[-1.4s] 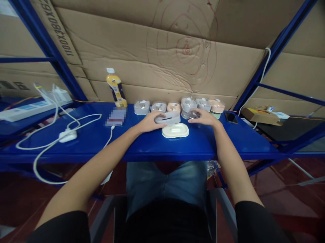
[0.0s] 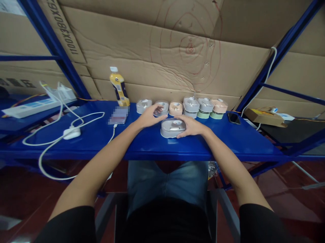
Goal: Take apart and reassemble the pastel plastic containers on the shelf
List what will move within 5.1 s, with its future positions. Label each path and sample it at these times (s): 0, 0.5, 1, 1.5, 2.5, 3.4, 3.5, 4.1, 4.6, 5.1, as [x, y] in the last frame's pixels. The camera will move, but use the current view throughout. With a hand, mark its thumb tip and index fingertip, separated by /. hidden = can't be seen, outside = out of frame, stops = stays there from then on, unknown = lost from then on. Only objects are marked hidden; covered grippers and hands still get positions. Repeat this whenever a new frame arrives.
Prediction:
gray oval container cover: [173, 128] [176, 99] [176, 101] stops
gray oval container cover: [144, 106] [145, 105] [144, 106] [143, 109] [170, 123] [179, 127] [179, 125] [171, 118] [178, 124] [180, 126]
left hand: [168, 119]/[166, 110] [155, 108]/[149, 98] [152, 110]/[148, 105] [154, 115]/[143, 106] [171, 131]/[171, 124] [176, 135]/[179, 128] [177, 133]/[178, 127] [171, 126]/[169, 118] [180, 138]/[179, 114] [181, 140]/[181, 113]
right hand: [176, 139]/[171, 118] [173, 105]/[183, 94] unknown

